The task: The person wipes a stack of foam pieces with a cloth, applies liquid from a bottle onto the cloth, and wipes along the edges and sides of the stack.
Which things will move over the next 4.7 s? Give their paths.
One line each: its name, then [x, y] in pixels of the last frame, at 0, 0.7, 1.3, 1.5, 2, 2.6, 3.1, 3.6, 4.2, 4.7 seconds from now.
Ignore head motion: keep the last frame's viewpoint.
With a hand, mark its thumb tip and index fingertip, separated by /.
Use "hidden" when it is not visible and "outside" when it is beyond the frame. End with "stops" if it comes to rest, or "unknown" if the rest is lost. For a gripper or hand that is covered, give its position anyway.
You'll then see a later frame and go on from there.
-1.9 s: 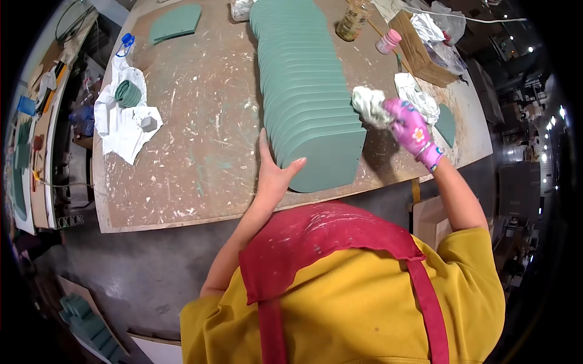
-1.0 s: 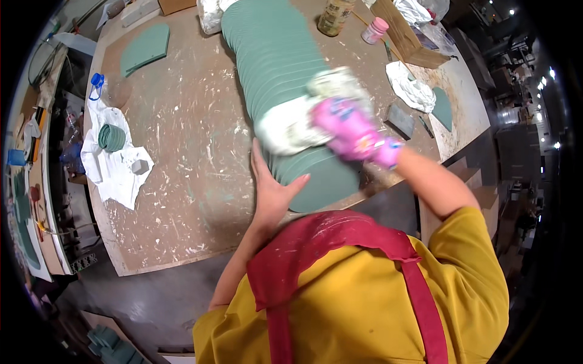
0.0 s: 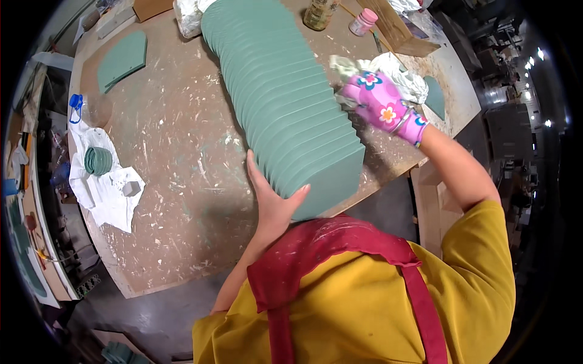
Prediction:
green-stained wiping cloth: [348, 80] [340, 97] [271, 103] [330, 72] [313, 56] [365, 72] [325, 61] [300, 55] [352, 61] [330, 51]
left hand: [306, 186]/[251, 152] [305, 184]/[252, 149] [294, 158]/[276, 137] [292, 156]/[249, 132] [289, 159]/[250, 135] [288, 164]/[248, 134] [268, 121]/[235, 101] [270, 122]/[236, 102] [274, 119]/[237, 99] [272, 125]/[235, 101]
right hand: [356, 103]/[344, 90] [341, 126]/[334, 113] [281, 147]/[261, 134] [357, 92]/[352, 80] [323, 91]/[311, 79] [361, 71]/[360, 67] [323, 72]/[316, 61] [292, 67]/[284, 56] [342, 52]/[343, 45] [330, 48]/[325, 43]

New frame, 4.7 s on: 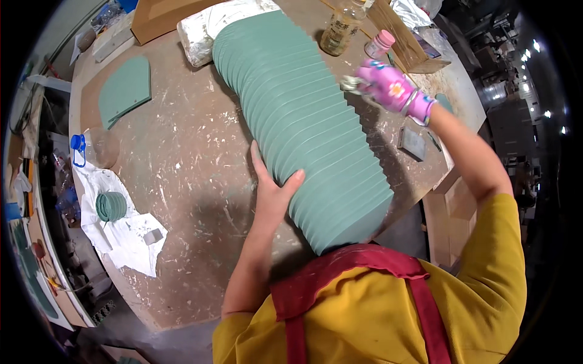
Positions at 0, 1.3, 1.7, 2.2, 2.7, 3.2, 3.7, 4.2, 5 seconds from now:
green-stained wiping cloth: [355, 86] [259, 76] [294, 56] [269, 51] [235, 49] [213, 55] [341, 76] [343, 82] [369, 91]
left hand: [299, 170]/[256, 141] [289, 147]/[247, 118] [295, 144]/[249, 120] [296, 144]/[250, 120] [293, 147]/[248, 121] [295, 148]/[250, 118] [290, 146]/[248, 118] [276, 147]/[238, 121] [146, 239]/[138, 231]
right hand: [355, 83]/[350, 78] [239, 108]/[242, 97] [303, 63]/[292, 53] [281, 58]/[274, 52] [248, 66]/[236, 56] [222, 60]/[215, 51] [326, 55]/[329, 55] [350, 94]/[353, 87] [397, 115]/[399, 93]

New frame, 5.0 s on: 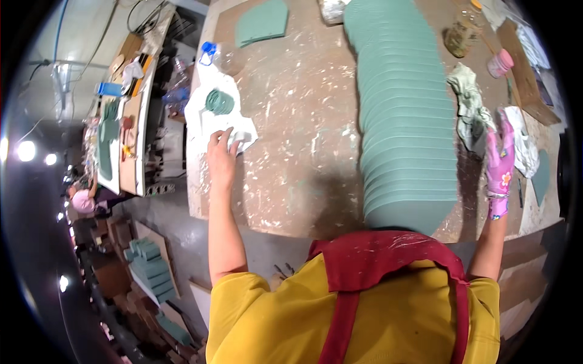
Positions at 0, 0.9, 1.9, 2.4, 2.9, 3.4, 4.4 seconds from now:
small gray sandpaper piece: [234, 139] [410, 103] [397, 59] [406, 57] [397, 58] [400, 63] [435, 63]
left hand: [232, 142]/[229, 132] [389, 100]/[385, 77] [383, 84]/[371, 59] unknown
right hand: [488, 129]/[496, 109] [420, 116]/[417, 85] [416, 74]/[394, 50] [420, 71]/[408, 48] [411, 70]/[397, 48] [415, 73]/[402, 54] [449, 77]/[438, 56]

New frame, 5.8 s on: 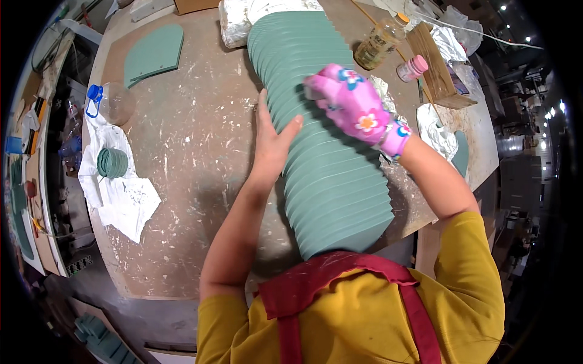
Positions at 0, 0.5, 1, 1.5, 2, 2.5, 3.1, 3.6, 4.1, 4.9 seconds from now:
stack of green foam pieces: [323, 135] [323, 135] [323, 135] [323, 135] [323, 135] [323, 135] [323, 135] [334, 140] [338, 171] [340, 174]
green-stained wiping cloth: [384, 102] [384, 102] [384, 102] [384, 102] [274, 83] [331, 78] [412, 114] stops
small gray sandpaper piece: [309, 91] [308, 88] [222, 136] [158, 182] stops
left hand: [299, 115]/[264, 92] [298, 115]/[265, 93] [287, 122]/[261, 92] [300, 131]/[265, 103] [296, 131]/[266, 106] [293, 131]/[266, 107] [234, 68]/[233, 69] [248, 61]/[257, 69] [250, 83]/[265, 86] [251, 87]/[258, 83]
right hand: [327, 101]/[305, 82] [330, 99]/[315, 80] [172, 165]/[164, 151] [381, 85]/[396, 62] [310, 111]/[301, 101] [335, 100]/[331, 84] [361, 56]/[357, 50] [363, 57]/[337, 59] [355, 86]/[333, 80] [358, 79]/[344, 68]

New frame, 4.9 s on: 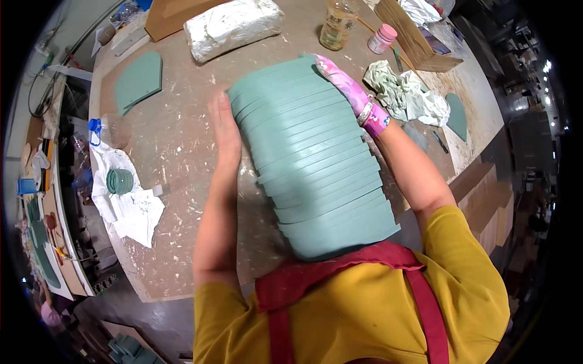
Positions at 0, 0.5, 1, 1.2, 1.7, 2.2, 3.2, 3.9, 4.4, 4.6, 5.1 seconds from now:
green-stained wiping cloth: [389, 88] [378, 80] [288, 50] [225, 116] [383, 59] [373, 135] [373, 135] [373, 135] [384, 55] outside [360, 11]
crumpled white cloth: [426, 103] [426, 103] [353, 53] [314, 54] [436, 110] stops
left hand: [219, 93]/[229, 88] [231, 85]/[236, 92] [235, 86]/[243, 86] [248, 86]/[250, 83] [234, 84]/[242, 90] [227, 86]/[236, 93] [225, 86]/[231, 87] [230, 75]/[232, 79] [253, 60]/[245, 67] [251, 59]/[244, 67] [265, 55]/[255, 61]
right hand: [319, 62]/[307, 54] [375, 87]/[383, 76] [300, 85]/[301, 77] [267, 136]/[262, 121] [388, 53]/[392, 48] [334, 60]/[336, 51] [387, 238]/[382, 176] [394, 171]/[392, 147] [402, 46]/[408, 32] outside [404, 13]/[399, 3]

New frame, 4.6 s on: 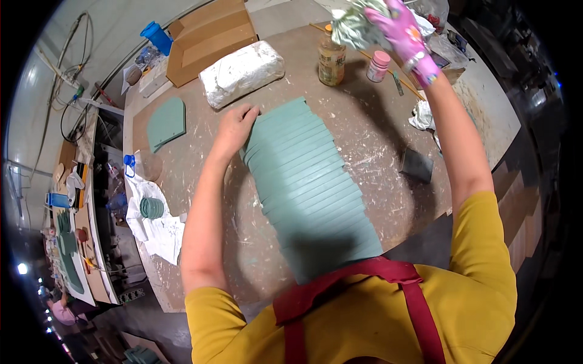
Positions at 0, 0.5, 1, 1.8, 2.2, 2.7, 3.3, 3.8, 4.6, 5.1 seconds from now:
green-stained wiping cloth: [360, 25] [344, 48] [299, 87] [276, 98] [290, 89] [367, 57] [353, 106] [456, 132] [383, 138] [398, 162]
white wrapped block: [242, 74] [242, 74] [244, 67] [245, 83] [269, 100] [233, 104] stops
left hand: [257, 107]/[254, 113] [268, 102]/[262, 106] [260, 78]/[255, 77] [246, 58]/[231, 62] [271, 86]/[262, 81] [281, 56]/[282, 47] [355, 42]/[365, 39] [367, 85]/[363, 67] [380, 80]/[389, 92] [328, 62]/[302, 51]
right hand: [367, 18]/outside [386, 39]/[382, 29] [310, 70]/[308, 69] [288, 95]/[292, 83] [300, 90]/[300, 76] [417, 46]/[405, 40] [397, 75]/[385, 64] [447, 113]/[444, 111] [413, 138]/[395, 130] [403, 157]/[390, 154]

